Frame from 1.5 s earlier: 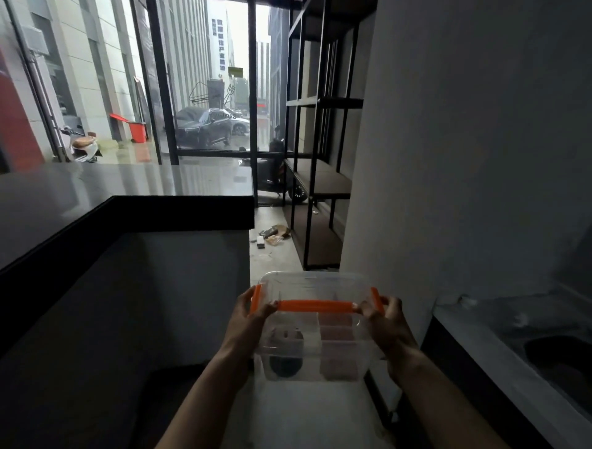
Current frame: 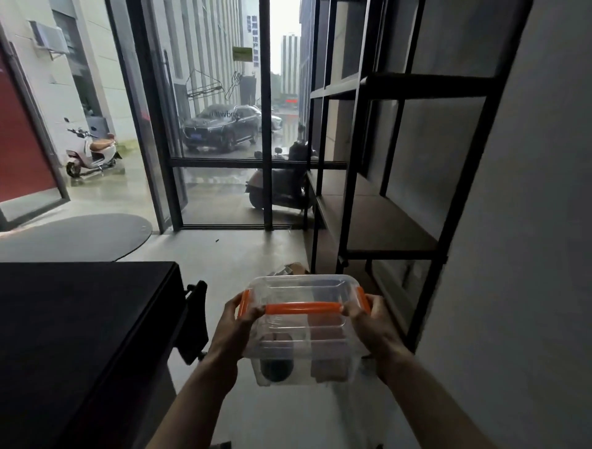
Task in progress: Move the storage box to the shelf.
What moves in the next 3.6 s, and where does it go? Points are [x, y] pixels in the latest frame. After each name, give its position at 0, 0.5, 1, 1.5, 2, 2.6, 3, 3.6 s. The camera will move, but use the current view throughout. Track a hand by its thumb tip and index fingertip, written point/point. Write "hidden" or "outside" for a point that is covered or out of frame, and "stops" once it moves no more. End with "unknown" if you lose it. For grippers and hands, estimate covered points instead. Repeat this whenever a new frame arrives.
clear plastic storage box with orange handle: [303, 327] [280, 228] [284, 191] [304, 175] [339, 172] [353, 194] [353, 204] [349, 210]
left hand: [265, 304]/[251, 292] [256, 215]/[248, 213] [269, 180]/[262, 181] [294, 167]/[291, 166] [334, 163]/[336, 163] [353, 188]/[359, 186] [353, 198]/[359, 197] [349, 204]/[356, 205]
right hand: [340, 300]/[357, 294] [300, 208]/[313, 211] [301, 179]/[309, 181] [317, 166]/[325, 169] [350, 167]/[362, 173] [360, 187]/[369, 201] [359, 203]/[364, 209] [354, 208]/[361, 214]

